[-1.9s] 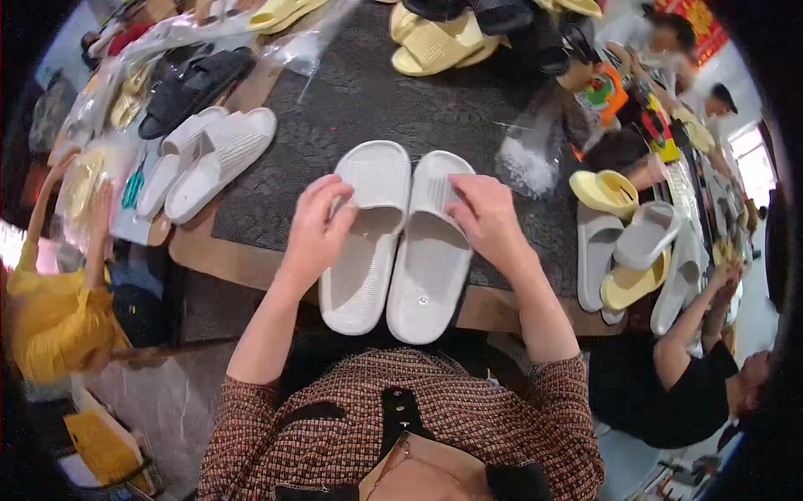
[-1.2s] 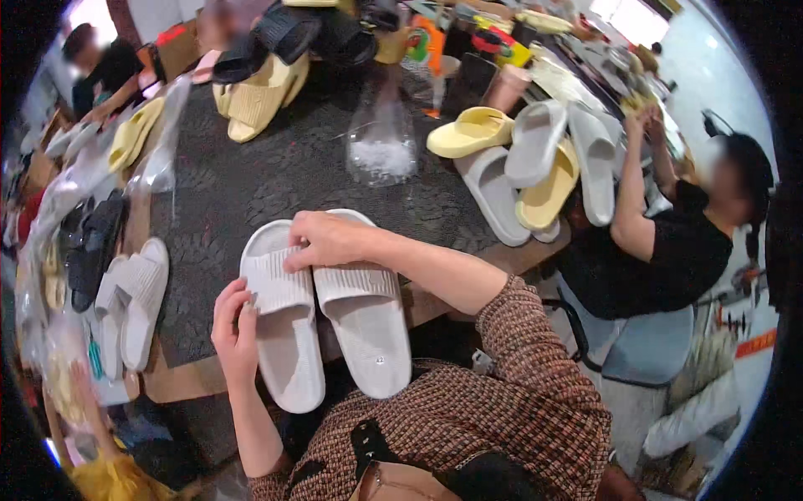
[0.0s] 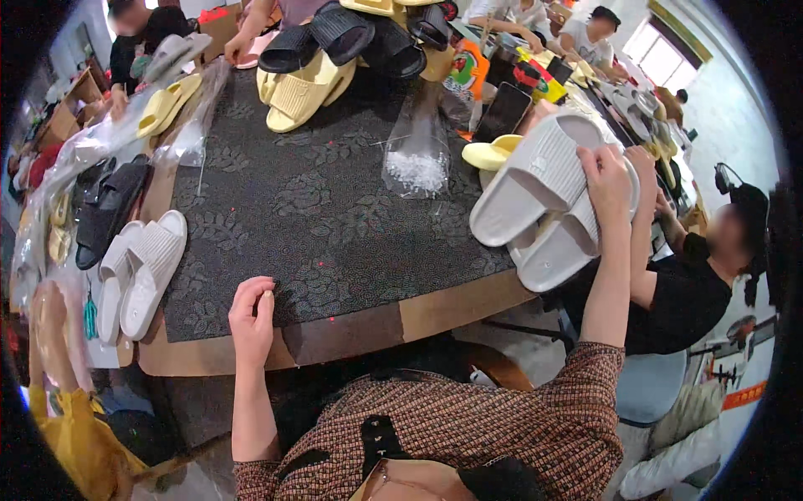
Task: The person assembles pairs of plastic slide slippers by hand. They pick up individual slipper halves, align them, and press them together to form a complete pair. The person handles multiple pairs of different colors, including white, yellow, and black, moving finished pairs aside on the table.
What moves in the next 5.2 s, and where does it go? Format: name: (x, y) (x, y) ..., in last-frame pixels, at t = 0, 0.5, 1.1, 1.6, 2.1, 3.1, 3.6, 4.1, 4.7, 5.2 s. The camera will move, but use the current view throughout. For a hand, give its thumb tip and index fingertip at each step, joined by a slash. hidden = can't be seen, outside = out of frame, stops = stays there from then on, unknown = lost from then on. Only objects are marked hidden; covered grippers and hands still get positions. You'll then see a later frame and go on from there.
light gray slide slipper: (534, 179) (527, 172) (514, 187) stops
light gray slide slipper: (567, 240) (558, 237) (557, 231) (560, 254) (554, 259) (547, 270) stops
off-white slide slipper: (118, 282) (118, 282) (118, 282) (118, 282) (115, 266) (220, 246) (224, 258) (256, 280) (266, 276) (269, 275)
off-white slide slipper: (154, 272) (154, 272) (154, 272) (154, 272) (153, 270) (269, 269) (311, 287) (356, 261) (359, 258) (358, 267)
thin clear plastic tie: hidden hidden hidden hidden hidden hidden (272, 274) (297, 262) (303, 262) (309, 250)
left hand: (266, 294)/(268, 287) (268, 293)/(270, 287) (272, 291)/(273, 285) (176, 290)/(176, 284) (117, 290)/(104, 279) (212, 253)/(209, 232) (261, 289)/(234, 242) (270, 285)/(251, 243) (285, 276)/(282, 263) (283, 265)/(278, 261)
right hand: (582, 149)/(593, 162) (588, 156)/(591, 155) (603, 155)/(605, 153) (611, 189)/(607, 186) (599, 196)/(595, 197) (452, 220)/(447, 211) (335, 268)/(321, 221) (369, 225)/(340, 213) (322, 254)/(316, 247) (305, 211)/(295, 191)

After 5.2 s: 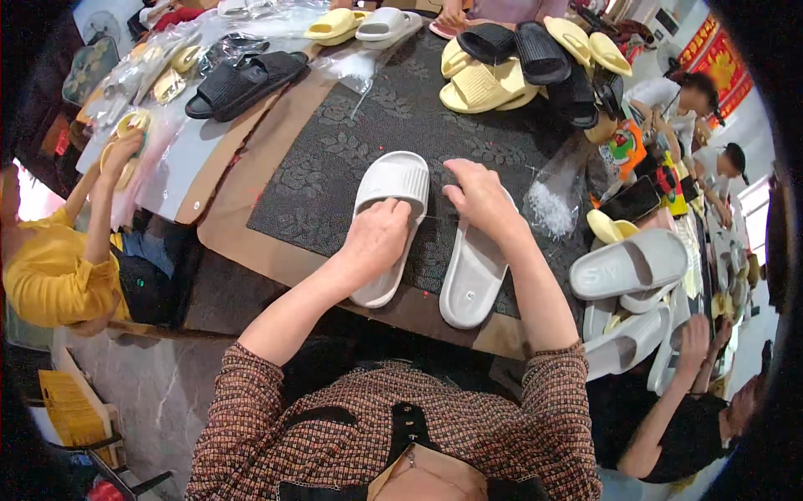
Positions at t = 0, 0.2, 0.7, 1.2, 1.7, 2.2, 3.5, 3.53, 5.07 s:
off-white slide slipper: (390, 223) (388, 223) (389, 225) (400, 227) (410, 245) (427, 251) stops
thin clear plastic tie: (435, 224) (437, 221) (442, 215) (461, 169) (476, 187) (484, 156) (473, 188) (474, 189) (467, 182)
left hand: (404, 222)/(402, 216) (401, 219)/(404, 211) (404, 218)/(407, 211) (405, 220)/(407, 213) (451, 193)/(454, 188) (455, 156)/(453, 154) (459, 189)/(460, 185) (459, 190)/(460, 186) (450, 179)/(451, 178)
right hand: (449, 187)/(448, 166) (436, 186)/(435, 167) (442, 177)/(444, 174) (493, 162)/(493, 164) (498, 174)/(495, 175) (489, 175)/(488, 168) (477, 194)/(478, 191) stops

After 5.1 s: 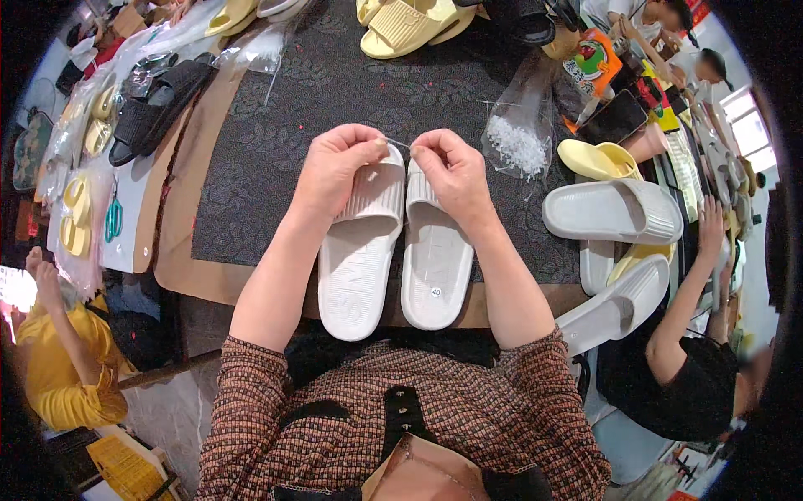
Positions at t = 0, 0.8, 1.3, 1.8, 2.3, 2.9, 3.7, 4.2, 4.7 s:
light gray slide slipper: (616, 306) (616, 306) (616, 306) (616, 306) (616, 306) (604, 305) (595, 291) (612, 257) (606, 268)
off-white slide slipper: (360, 244) (360, 244) (368, 243) (492, 228) (676, 179) (676, 179) (676, 179) (676, 179) hidden
off-white slide slipper: (438, 244) (438, 244) (441, 231) (585, 174) (701, 223) (690, 232) (690, 232) hidden hidden
left hand: (380, 143)/(383, 140) (321, 153)/(317, 141) (326, 155)/(330, 146) (312, 154)/(321, 155) (319, 158)/(327, 158) (329, 163)/(338, 164) (334, 168)/(343, 166) (333, 166)/(342, 165) (328, 160)/(336, 158)
right hand: (416, 150)/(415, 148) (434, 177)/(427, 165) (387, 233)/(384, 195) (551, 201)/(556, 173) (725, 212)/(729, 209) (623, 322)/(631, 309) (611, 306)/(630, 290) (619, 273)/(637, 269) (639, 303)/(646, 295)

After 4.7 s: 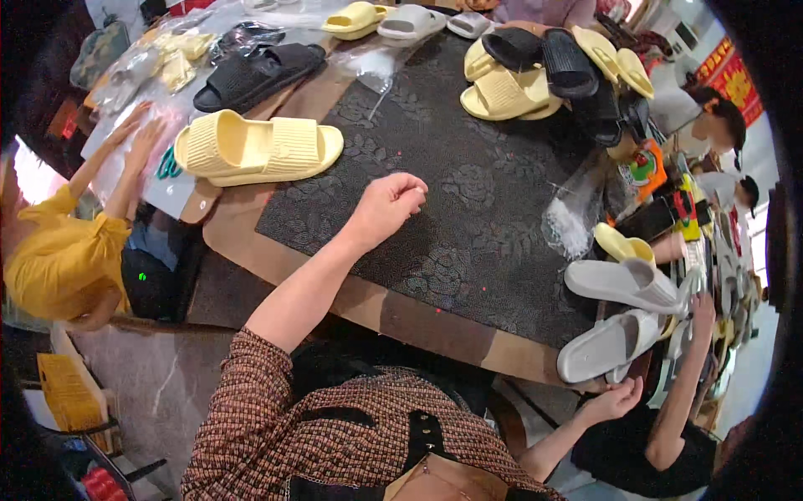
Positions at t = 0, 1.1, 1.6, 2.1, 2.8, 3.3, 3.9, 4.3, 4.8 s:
yellow slide slipper: (226, 145) (292, 159) (295, 161) (385, 202) stops
yellow slide slipper: (286, 152) (379, 189) (484, 253) stops
thin clear plastic tie: hidden hidden hidden (572, 194) (519, 251) (458, 265) (380, 323) (375, 315) (419, 215)
left hand: (419, 192)/(423, 192) (278, 172)/(244, 136) (252, 181)/(222, 138) (352, 167)/(366, 126) (428, 267)/(439, 250) (441, 274)/(447, 264) (352, 256)/(352, 239) (345, 246)/(347, 241) (384, 193)/(378, 179)
right hand: (631, 383)/(638, 378) (497, 287)/(511, 246) (547, 286)/(542, 264) (604, 164)/(604, 152) (541, 257)/(538, 248) (469, 293)/(474, 264) (458, 343)/(458, 331) (428, 345)/(426, 334) (459, 248)/(460, 239)

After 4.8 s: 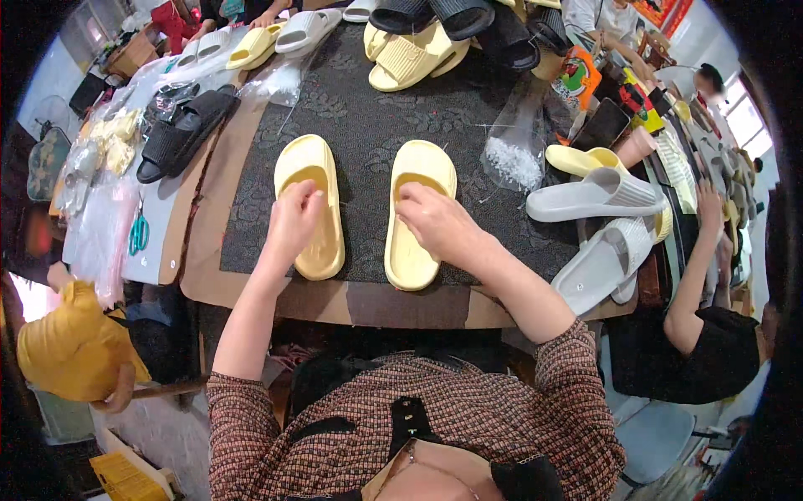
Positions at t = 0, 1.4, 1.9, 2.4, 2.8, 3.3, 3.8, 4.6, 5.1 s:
yellow slide slipper: (310, 207) (345, 236) (346, 236) (358, 240) stops
thin clear plastic tie: (358, 203) (363, 167) (346, 162) (368, 140) (391, 140) (383, 141) (378, 145) stops
left hand: (320, 195)/(312, 184) (393, 224)/(363, 219) (393, 222)/(365, 215) (361, 160)/(359, 144) (381, 151)/(384, 153) (377, 141)/(381, 142) (375, 146)/(376, 147) (373, 153)/(370, 151) (372, 154)/(372, 153)
right hand: (406, 220)/(404, 212) (360, 151)/(358, 151) (349, 156)/(345, 154) (378, 126)/(373, 127) (404, 137)/(399, 132) (390, 150)/(388, 146) (385, 157)/(386, 152) stops

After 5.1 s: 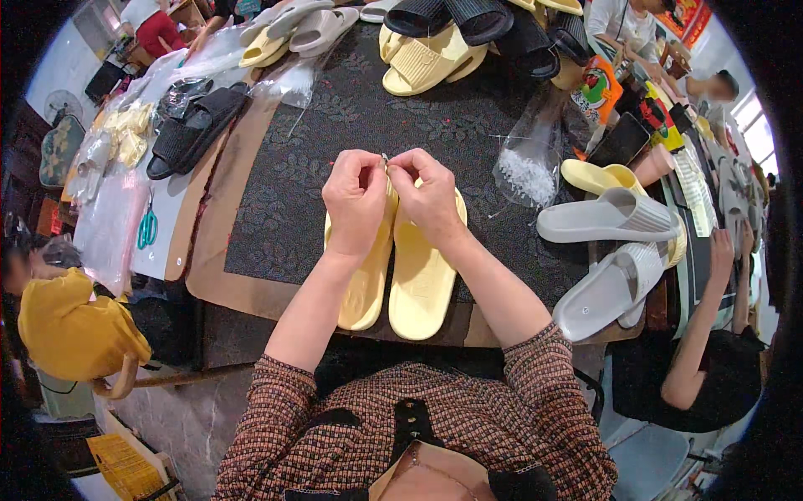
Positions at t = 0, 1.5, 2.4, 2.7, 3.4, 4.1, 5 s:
yellow slide slipper: (425, 261) (425, 261) (425, 261) (421, 260) (452, 199) (458, 195) (458, 195)
thin clear plastic tie: (385, 159) (392, 176) (387, 160) (392, 168) hidden hidden hidden
left hand: (379, 164)/(378, 163) (391, 176)/(388, 178) (374, 174)/(376, 162) (320, 181)/(318, 160) (252, 307)/(255, 299) (409, 368)/(418, 364) (275, 319)/(295, 304)
right hand: (392, 169)/(393, 166) (400, 176)/(400, 178) (400, 166)/(397, 157) (401, 234)/(390, 208) (462, 226)/(453, 200) (486, 441)/(479, 426) (496, 388)/(491, 380)

